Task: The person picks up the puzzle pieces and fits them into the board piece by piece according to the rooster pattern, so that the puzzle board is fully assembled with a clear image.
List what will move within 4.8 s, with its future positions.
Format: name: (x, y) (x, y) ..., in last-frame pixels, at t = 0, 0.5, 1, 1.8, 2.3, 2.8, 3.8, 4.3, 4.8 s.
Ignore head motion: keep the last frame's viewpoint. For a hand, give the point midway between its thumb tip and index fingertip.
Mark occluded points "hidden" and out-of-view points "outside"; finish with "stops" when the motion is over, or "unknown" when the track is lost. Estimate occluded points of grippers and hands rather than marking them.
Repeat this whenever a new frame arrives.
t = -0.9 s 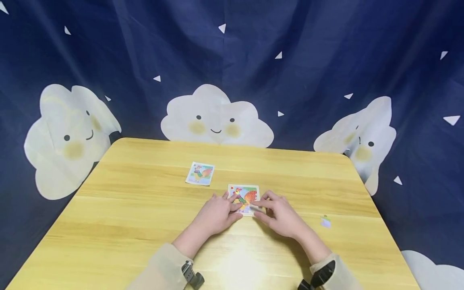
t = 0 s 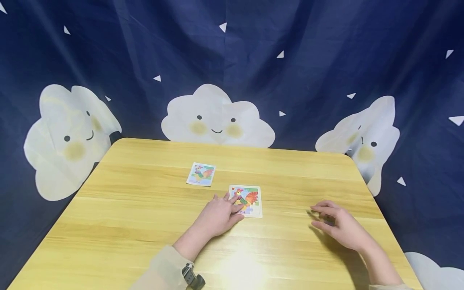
light blue and green puzzle piece: (328, 223) (328, 223) (328, 222) (324, 220) (306, 210) (282, 204) (257, 208) stops
left hand: (242, 213) (242, 212) (243, 212) (243, 212) (242, 212) (242, 212) (242, 212) (243, 212) (252, 212)
right hand: (310, 217) (325, 223) (328, 226) (324, 222) (307, 211) (282, 205) (257, 209) stops

